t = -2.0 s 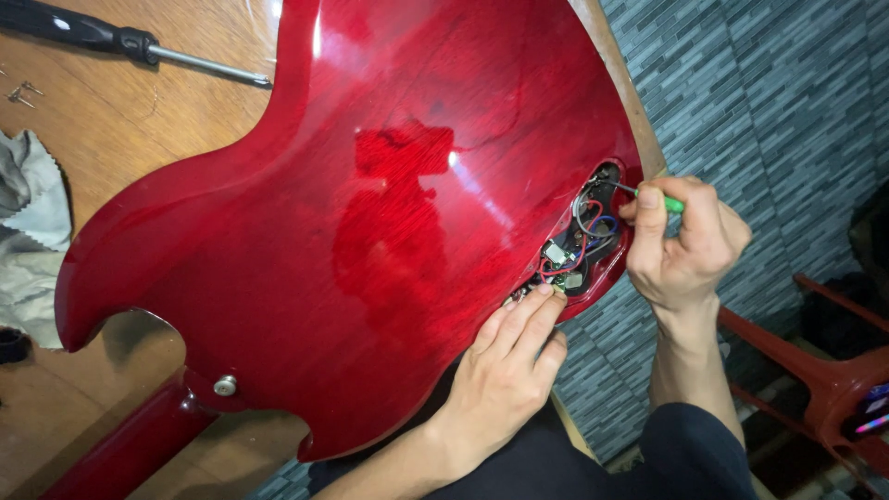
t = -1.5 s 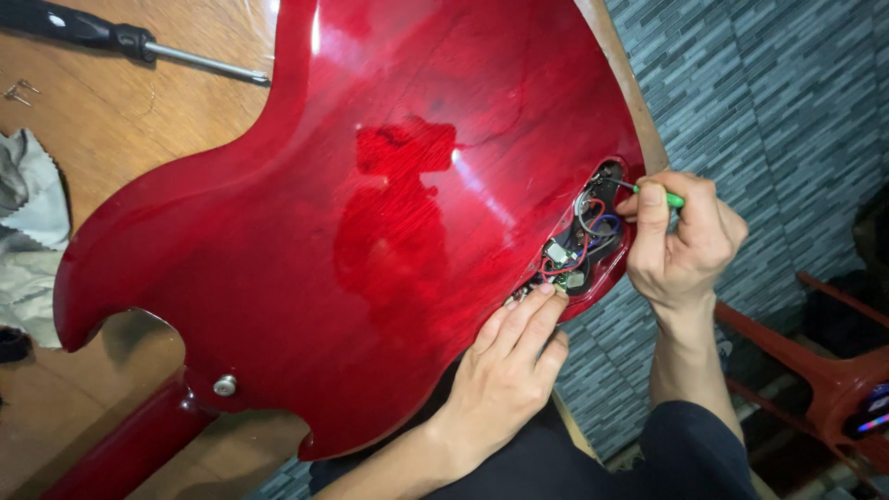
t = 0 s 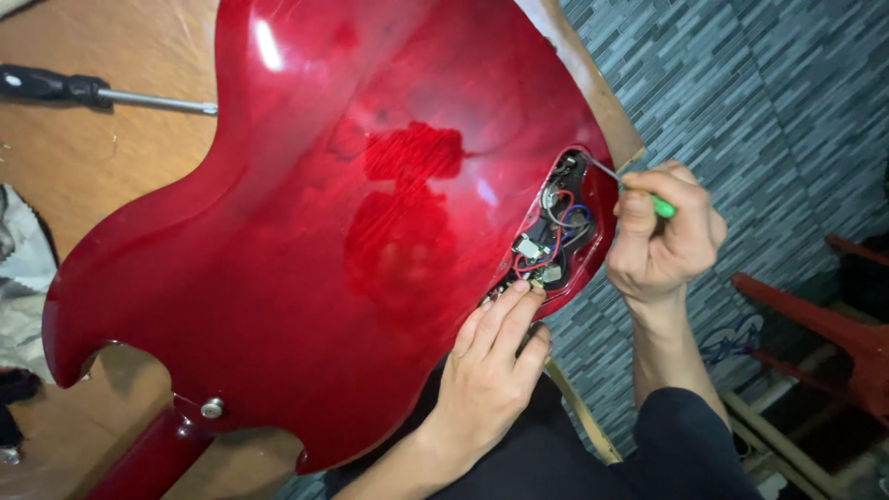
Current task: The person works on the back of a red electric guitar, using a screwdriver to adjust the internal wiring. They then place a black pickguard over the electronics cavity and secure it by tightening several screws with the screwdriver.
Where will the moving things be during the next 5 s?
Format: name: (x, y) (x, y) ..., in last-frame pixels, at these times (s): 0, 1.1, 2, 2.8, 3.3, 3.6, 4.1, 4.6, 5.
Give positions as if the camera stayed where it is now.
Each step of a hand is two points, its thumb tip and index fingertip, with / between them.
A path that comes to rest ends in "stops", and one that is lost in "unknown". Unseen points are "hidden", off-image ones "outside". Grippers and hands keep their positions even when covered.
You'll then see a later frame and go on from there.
small green-handled screwdriver: (632, 186) (638, 206) (635, 210) (650, 211) (631, 162) (625, 195) (625, 187) (606, 200) (605, 210)
left hand: (538, 329)/(540, 335) (554, 336)/(553, 326) (554, 335)/(550, 332) (547, 335)/(545, 334) (547, 332)/(544, 339) (544, 333)/(545, 339) (543, 331)/(543, 339) stops
right hand: (637, 187)/(629, 179) (577, 228)/(585, 213) (583, 225)/(589, 214) (604, 200)/(603, 189) (589, 160)/(589, 139) (584, 184)/(591, 173) (604, 177)/(609, 171) (603, 182)/(613, 180) (616, 191)/(610, 195)

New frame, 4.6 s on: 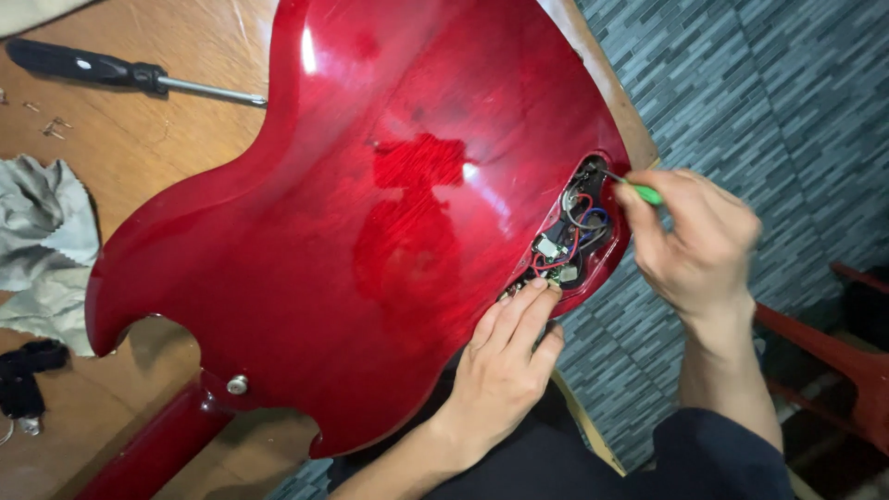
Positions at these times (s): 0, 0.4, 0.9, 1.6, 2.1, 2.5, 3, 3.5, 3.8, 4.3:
small green-handled screwdriver: (632, 187) (633, 200) (693, 279) (620, 322) (621, 314) (442, 213) (159, 53) (154, 67) stops
black cavity cover plate with white logo: hidden hidden hidden hidden outside outside outside outside hidden (591, 240)
left hand: (550, 323)/(555, 333) (549, 325)/(557, 330) (464, 384)/(463, 367) (486, 359)/(482, 328) (555, 354)/(554, 342) (384, 467)/(384, 479) outside outside unknown
right hand: (620, 182)/(630, 180) (632, 191)/(626, 195) (722, 287)/(712, 285) (642, 330)/(633, 323) (616, 307)/(633, 304) (301, 45)/(232, 19) (210, 60)/(204, 37) (541, 405)/(534, 399) (694, 419)/(685, 419) (588, 276)/(631, 245)

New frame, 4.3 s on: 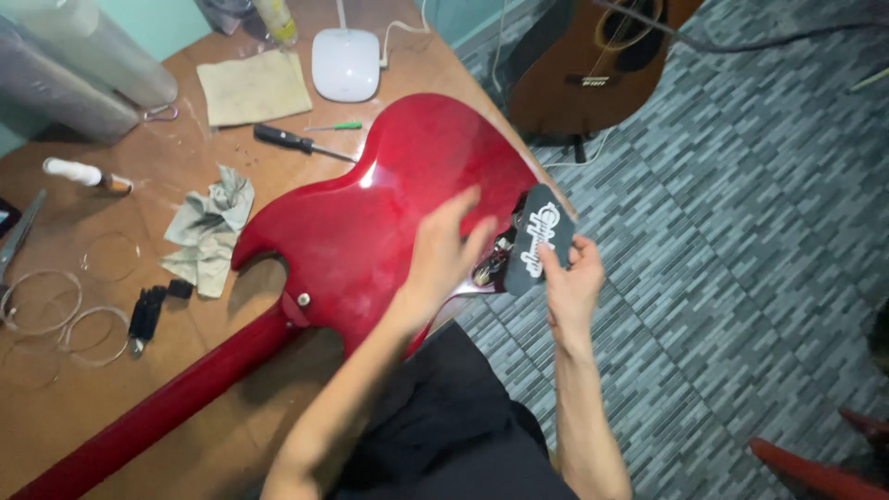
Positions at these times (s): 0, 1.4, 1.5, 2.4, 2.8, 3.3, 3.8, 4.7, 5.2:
large black-handled screwdriver: (303, 144) (303, 144) (303, 144) (303, 144) (303, 144) (303, 144) (290, 145) (577, 247) (565, 232)
black cavity cover plate with white logo: (539, 237) (517, 243) (516, 245) (514, 241) (514, 247) (503, 245) (516, 242) stops
small metal screw: hidden hidden hidden hidden hidden hidden hidden (490, 268) (495, 234)
left hand: (493, 222)/(479, 190) (487, 288)/(493, 273) (489, 288)/(493, 273) (501, 292)/(511, 268) (436, 260)/(435, 239) (232, 152)/(229, 153) (215, 148)/(216, 148) (484, 273)/(486, 264) (486, 238)/(492, 227)
right hand: (535, 247)/(560, 233) (517, 244)/(552, 224) (543, 237)/(551, 225) (515, 221)/(528, 219) (526, 224)/(562, 210) (510, 192)/(521, 182) (294, 147)/(293, 137) (583, 248)/(580, 238) (575, 226)/(570, 221)

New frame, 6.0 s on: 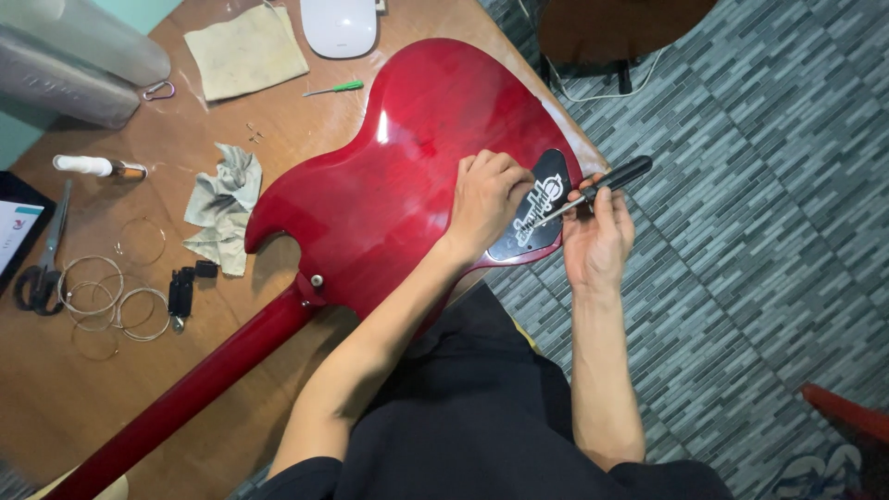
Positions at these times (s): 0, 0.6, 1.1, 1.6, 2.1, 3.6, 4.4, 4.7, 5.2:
large black-handled screwdriver: (592, 192) (606, 176) (583, 167) (575, 168) (574, 169) (542, 171) (549, 166) (541, 168) (540, 165)
left hand: (531, 186)/(529, 185) (525, 198)/(530, 188) (523, 197)/(529, 153) (527, 201)/(533, 158) (526, 199)/(531, 161) (545, 248)/(524, 197) stops
right hand: (605, 188)/(597, 179) (599, 177)/(625, 160) (578, 167)/(601, 145) (572, 171)/(593, 150) (572, 171)/(591, 147) (541, 189)/(558, 167) (551, 177)/(554, 160) (534, 182)/(556, 164) (535, 185)/(555, 158)

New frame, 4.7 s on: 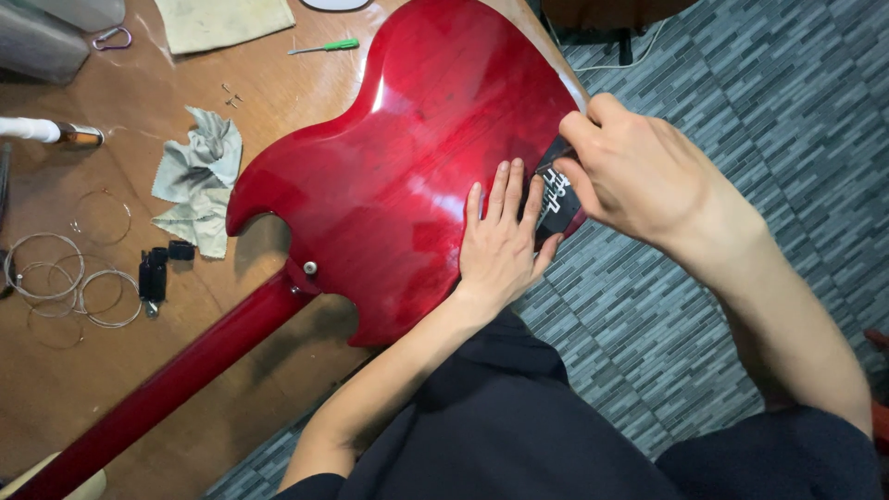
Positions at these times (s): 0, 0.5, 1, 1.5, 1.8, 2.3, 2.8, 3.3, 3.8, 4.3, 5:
left hand: (557, 235)/(538, 177) (557, 236)/(538, 177) (557, 236)/(536, 178) (534, 239)/(549, 209) (536, 236)/(550, 208) (530, 238)/(550, 207) (535, 237)/(549, 207) (532, 237)/(549, 207) (534, 235)/(550, 206) (548, 265)/(545, 201) (205, 85)/(220, 83)
right hand: (559, 167)/(585, 149) (560, 172)/(585, 143) (559, 165)/(589, 150) (565, 169)/(568, 147) (568, 167)/(571, 146) (563, 160)/(578, 150) (567, 161)/(581, 147) (559, 157)/(607, 158) (582, 173)/(572, 141) (562, 165)/(586, 148) (563, 171)/(590, 146)

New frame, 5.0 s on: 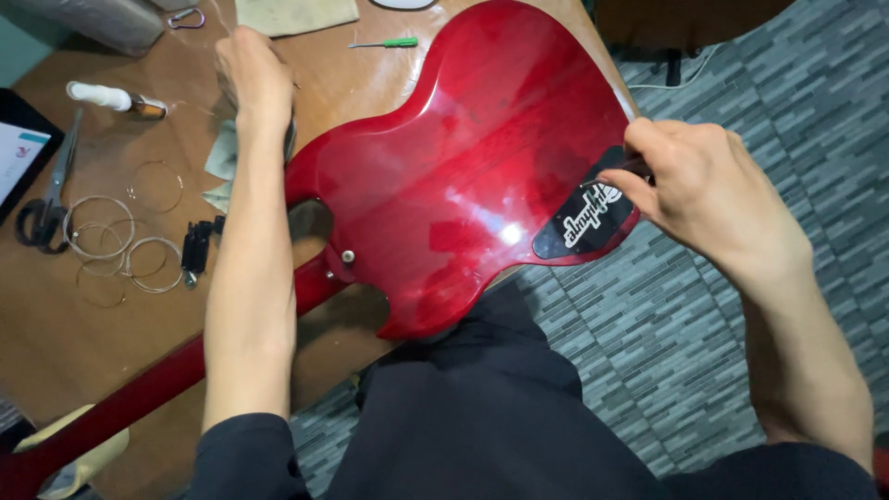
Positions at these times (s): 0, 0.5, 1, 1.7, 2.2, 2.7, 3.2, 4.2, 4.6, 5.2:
large black-handled screwdriver: (635, 168) (634, 167) (629, 165) (687, 170) (681, 176) (648, 177) (717, 218) (699, 227) (697, 223) (692, 223)
small metal screw: hidden hidden (581, 244) hidden hidden hidden hidden (622, 224) stops
left hand: (263, 70)/(277, 68) (337, 68)/(350, 60) (580, 247)/(578, 242) (607, 220)/(617, 222) (613, 220)/(615, 218) (607, 225)/(613, 220) stops
right hand: (609, 186)/(641, 163) (601, 191)/(631, 151) (597, 182)/(614, 145) (684, 162)/(722, 138) (659, 180)/(702, 138) (631, 183)/(636, 171) (698, 213)/(707, 206) (681, 221)/(692, 213) (679, 218)/(688, 211) (671, 220)/(682, 209)

